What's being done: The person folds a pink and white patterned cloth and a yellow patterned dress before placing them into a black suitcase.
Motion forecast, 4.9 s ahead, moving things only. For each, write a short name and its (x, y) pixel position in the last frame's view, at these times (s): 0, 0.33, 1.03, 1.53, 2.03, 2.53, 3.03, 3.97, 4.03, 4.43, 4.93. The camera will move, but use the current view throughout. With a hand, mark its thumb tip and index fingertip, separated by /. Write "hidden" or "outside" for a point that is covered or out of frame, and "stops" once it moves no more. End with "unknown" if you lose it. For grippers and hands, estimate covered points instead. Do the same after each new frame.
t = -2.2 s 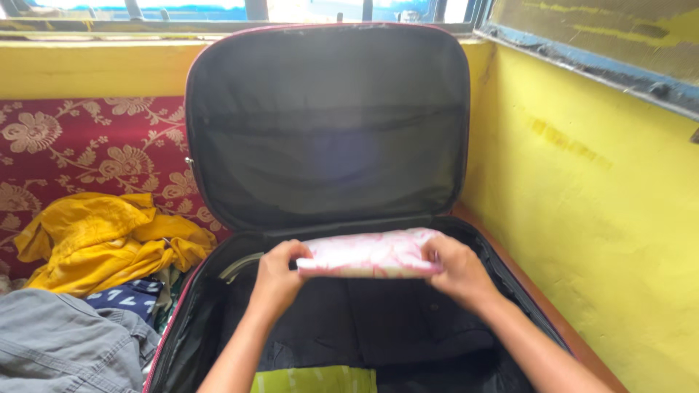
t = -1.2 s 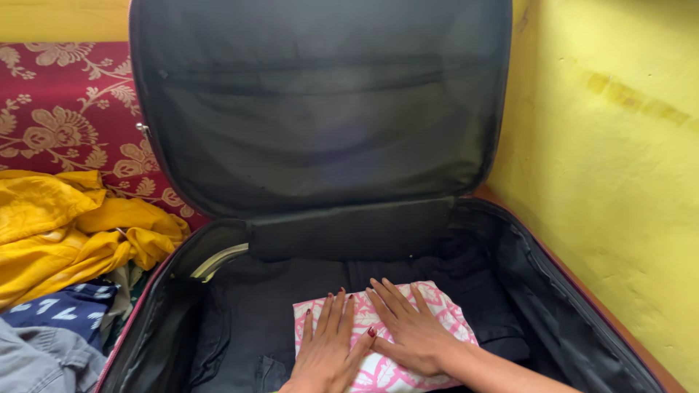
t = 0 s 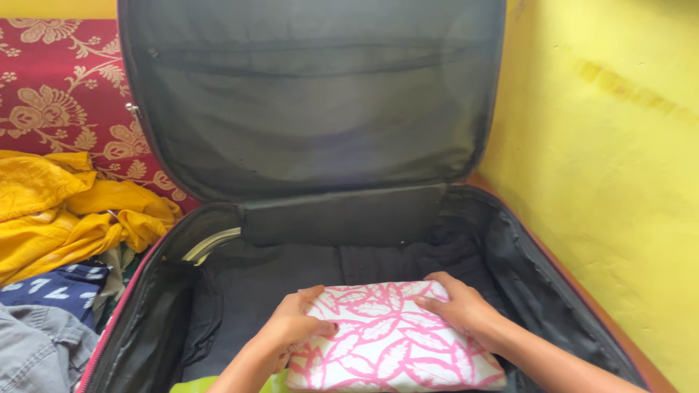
pink and white patterned cloth: (388, 336) (443, 366) (439, 369) (439, 379) outside hidden hidden hidden hidden hidden hidden
yellow patterned dress: (71, 216) (71, 216) (71, 216) (71, 216) (71, 216) (71, 216) (79, 234) (230, 171) (274, 179) (367, 262) (396, 276)
left hand: (337, 331)/(323, 292) (374, 365)/(371, 344) (409, 366)/(412, 358) (400, 385)/(409, 361) (348, 344)/(339, 286) (43, 275)/(26, 235) (18, 270)/(0, 218) unknown
right hand: (419, 298)/(429, 278) (483, 354)/(488, 325) (467, 383)/(443, 355) outside/(447, 371) (454, 325)/(428, 288) (139, 242)/(156, 236) (95, 268)/(74, 215) outside outside (609, 102)/(583, 50) unknown

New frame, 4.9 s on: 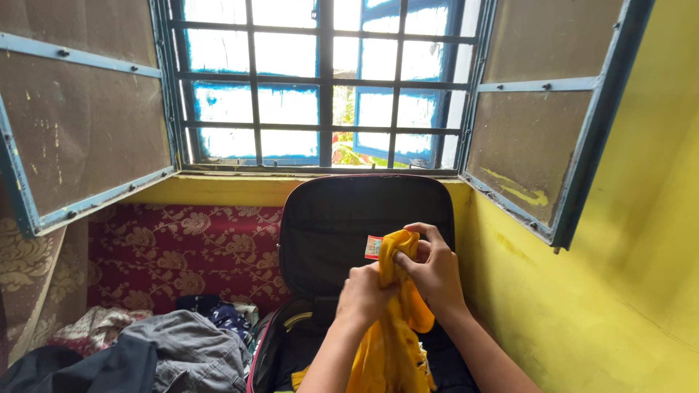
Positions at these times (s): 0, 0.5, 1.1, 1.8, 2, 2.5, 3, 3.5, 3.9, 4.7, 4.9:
yellow patterned dress: (391, 338) (362, 314) (361, 285) (352, 254) (360, 250) (363, 260) (389, 293) (378, 268) (367, 230) (363, 194) (367, 200)
left hand: (397, 286)/(392, 273) (302, 260)/(304, 265) (257, 225)/(263, 232) (227, 155)/(233, 157) (219, 151)/(216, 157) (233, 123)/(237, 161) (283, 219)/(269, 215) (255, 173)/(262, 170) (238, 61)/(236, 70) outside (213, 4)/(226, 5)
right hand: (398, 254)/(407, 230) (437, 224)/(424, 214) (464, 187)/(445, 183) (438, 178)/(462, 108) (476, 157)/(471, 109) (528, 135)/(514, 127) (535, 163)/(528, 158) (537, 154)/(522, 152) (531, 89)/(515, 108) (563, 16)/(546, 19) (551, 11)/(538, 27)

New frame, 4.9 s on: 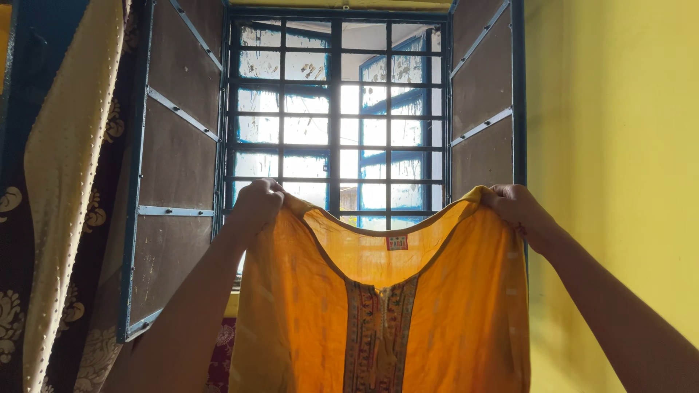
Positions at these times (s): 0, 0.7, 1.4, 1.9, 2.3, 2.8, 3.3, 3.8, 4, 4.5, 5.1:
yellow patterned dress: (380, 317) (382, 362) (387, 391) outside outside outside outside outside outside (361, 382) (375, 314)
left hand: (278, 197)/(284, 194) (320, 282)/(316, 282) (352, 310)/(351, 316) (378, 328)/(376, 332) (371, 329)/(370, 333) (372, 328)/(370, 329) (382, 341)/(379, 329) (361, 333)/(370, 329) (353, 321)/(365, 321) (362, 289)/(361, 282) (374, 245)/(366, 246)
right hand: (481, 194)/(479, 199) (448, 277)/(451, 282) (394, 308)/(393, 316) (402, 325)/(399, 328) (395, 320)/(391, 325) (385, 327)/(376, 333) (391, 341)/(381, 330) (377, 339)/(371, 324) (377, 325)/(371, 326) (375, 297)/(368, 294) (384, 215)/(373, 209)

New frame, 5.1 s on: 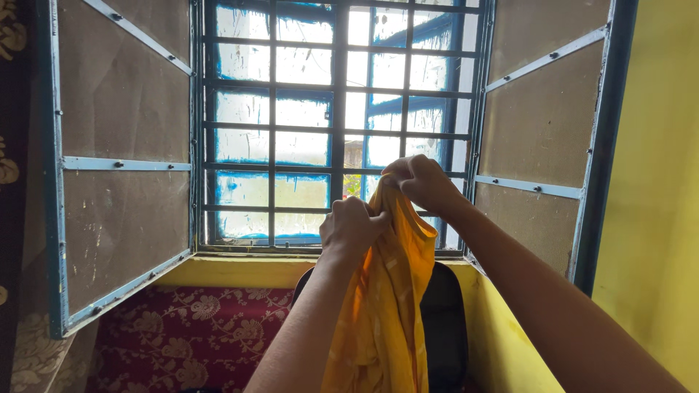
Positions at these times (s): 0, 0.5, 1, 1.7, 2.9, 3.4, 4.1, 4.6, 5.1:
yellow patterned dress: (384, 306) (406, 291) (414, 305) (431, 345) (415, 322) (387, 242) (416, 224) (397, 266) (241, 243)
left hand: (386, 221)/(375, 222) (370, 265)/(368, 263) (395, 319)/(393, 325) (355, 353)/(352, 352) (251, 233)/(249, 236) (199, 121)/(200, 120) (214, 123)/(222, 120) (206, 181)/(222, 185) (41, 113)/(70, 109)
right hand: (400, 183)/(386, 174) (421, 164)/(414, 156) (429, 169)/(422, 163) (476, 214)/(469, 208) (487, 221)/(476, 223) (453, 123)/(466, 123) (466, 115)/(484, 94) (443, 158)/(447, 164) (295, 141)/(293, 137)

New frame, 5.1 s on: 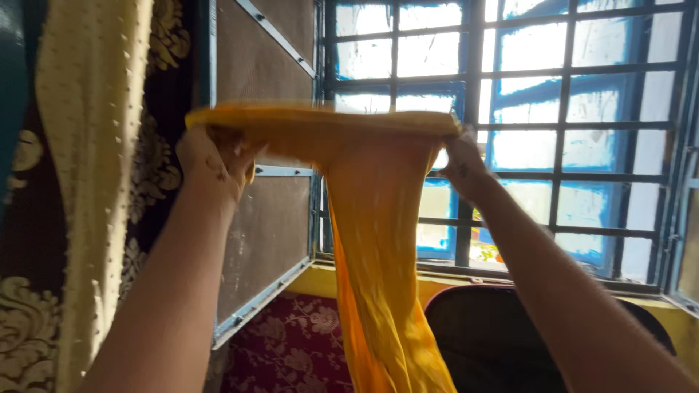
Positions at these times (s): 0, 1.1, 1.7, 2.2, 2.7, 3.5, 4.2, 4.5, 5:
yellow patterned dress: (380, 262) outside outside outside outside outside outside outside outside
left hand: (209, 124)/(230, 119) (470, 357)/(462, 362) outside outside outside outside outside outside outside
right hand: (440, 144)/(435, 140) outside outside outside outside outside outside outside outside

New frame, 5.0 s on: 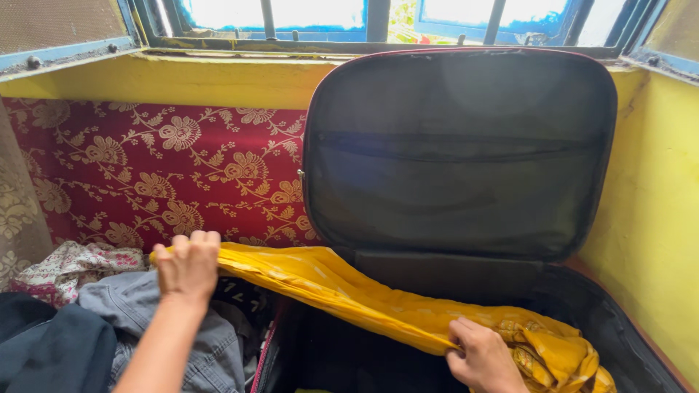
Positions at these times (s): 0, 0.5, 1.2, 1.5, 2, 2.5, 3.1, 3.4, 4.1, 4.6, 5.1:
yellow patterned dress: (366, 300) (353, 307) (334, 335) (312, 334) (326, 335) (315, 329) (327, 322) (336, 328) (351, 324) (358, 333) (344, 325)
left hand: (206, 247)/(208, 245) (127, 252)/(126, 253) (61, 348)/(72, 343) (207, 293)/(221, 284) (243, 308)/(228, 279) (338, 322)/(330, 289) (477, 374)/(470, 340) (497, 373)/(481, 336) outside/(554, 363) (614, 354)/(572, 315) (477, 298)/(478, 281)
right hand: (454, 350)/(456, 340) (453, 367)/(457, 359) outside (343, 365)/(336, 340) (399, 392)/(398, 341) (540, 391)/(536, 342) (556, 373)/(549, 342) (613, 347)/(614, 331) outside/(692, 333) (610, 353)/(599, 328) outside/(542, 356)

